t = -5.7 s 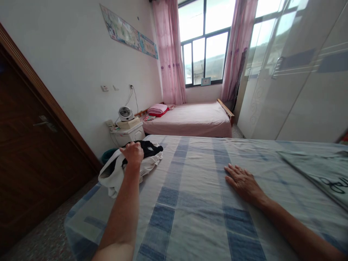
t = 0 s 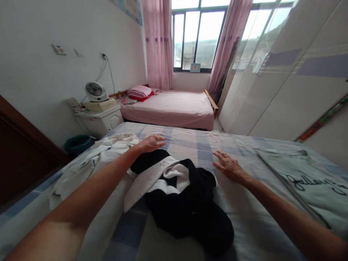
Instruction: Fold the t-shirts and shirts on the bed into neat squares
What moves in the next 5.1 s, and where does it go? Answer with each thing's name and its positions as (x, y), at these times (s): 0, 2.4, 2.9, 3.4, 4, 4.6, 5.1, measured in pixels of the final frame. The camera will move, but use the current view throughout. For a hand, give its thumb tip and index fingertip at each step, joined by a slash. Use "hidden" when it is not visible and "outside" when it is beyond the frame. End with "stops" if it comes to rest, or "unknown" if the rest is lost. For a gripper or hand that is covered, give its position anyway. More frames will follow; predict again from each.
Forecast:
black polo shirt with white collar: (177, 196) (186, 185) (187, 184) (198, 164) (192, 167) (198, 209) (194, 201)
left hand: (166, 144)/(165, 142) (141, 163)/(145, 166) (124, 152)/(132, 150) (151, 126)/(150, 128) (163, 192)/(167, 189) (144, 184)/(151, 185) (156, 163)/(153, 161)
right hand: (214, 162)/(213, 154) (239, 177)/(238, 167) (266, 171)/(261, 165) (271, 143)/(271, 135) (215, 197)/(209, 186) (277, 191)/(262, 201) (244, 170)/(245, 167)

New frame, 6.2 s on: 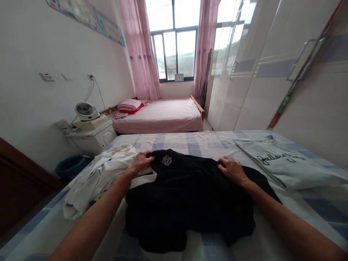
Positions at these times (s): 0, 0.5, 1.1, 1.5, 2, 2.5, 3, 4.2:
black polo shirt with white collar: (190, 197) (194, 202) (196, 194) (183, 167) (183, 173) (182, 165) (189, 178) (196, 179)
left hand: (157, 157)/(156, 155) (154, 165)/(156, 163) (159, 151)/(158, 154) (152, 111)/(150, 108) (143, 209)/(154, 179) (143, 175)/(150, 172) (154, 165)/(168, 158) (173, 153)/(174, 148)
right hand: (218, 164)/(216, 163) (241, 169)/(235, 163) (252, 161)/(249, 160) (221, 114)/(221, 112) (223, 171)/(223, 172) (224, 157)/(220, 158) (239, 163)/(230, 162) (231, 148)/(229, 143)

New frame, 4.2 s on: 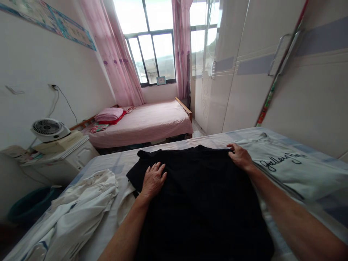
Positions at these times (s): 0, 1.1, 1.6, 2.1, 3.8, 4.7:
black polo shirt with white collar: (198, 203) (194, 204) (193, 202) (192, 203) (194, 205) (196, 202)
left hand: (165, 172)/(165, 165) (166, 172)/(166, 165) (166, 173)/(166, 165) (166, 173)/(166, 165) (137, 193)/(136, 188) (144, 187)/(145, 180)
right hand: (230, 153)/(226, 148) (209, 166)/(212, 167) (202, 158)/(202, 156) (200, 157)/(200, 153) unknown

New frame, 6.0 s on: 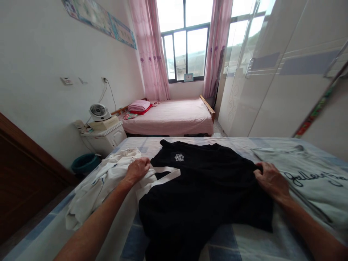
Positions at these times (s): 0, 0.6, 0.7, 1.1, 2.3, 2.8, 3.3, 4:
black polo shirt with white collar: (204, 190) (199, 186) (198, 185) (197, 185) (196, 191) (201, 191) (201, 185) (202, 186)
left hand: (148, 163)/(149, 164) (155, 159)/(154, 159) (153, 159)/(154, 159) (150, 158)/(151, 157) (152, 157)/(152, 159) (152, 157)/(153, 160) (165, 147)/(161, 151) (160, 144)/(161, 146)
right hand: (257, 168)/(255, 164) (179, 138)/(182, 143) (174, 140)/(178, 142) (183, 129)/(183, 127) (171, 130)/(170, 126) (219, 146)/(217, 147) (215, 149)/(218, 152) (216, 147)/(215, 143)

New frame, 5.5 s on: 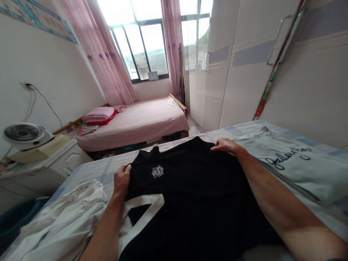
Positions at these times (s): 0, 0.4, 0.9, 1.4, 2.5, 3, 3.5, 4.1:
black polo shirt with white collar: (196, 203) (195, 201) (196, 202) (197, 200) (179, 141) (184, 165) (188, 181) (194, 183)
left hand: (131, 165)/(133, 166) (132, 165)/(133, 166) (134, 172)/(131, 160) (133, 175)/(132, 159) (89, 100)/(88, 90) (113, 201)/(117, 195) (115, 234)/(125, 203) (122, 220)/(128, 203)
right hand: (212, 149)/(217, 150) (211, 145)/(215, 147) (214, 149)/(208, 140) (219, 147)/(214, 143) (239, 83)/(238, 79) (255, 150)/(254, 150) (262, 175)/(255, 163) (268, 185)/(259, 179)

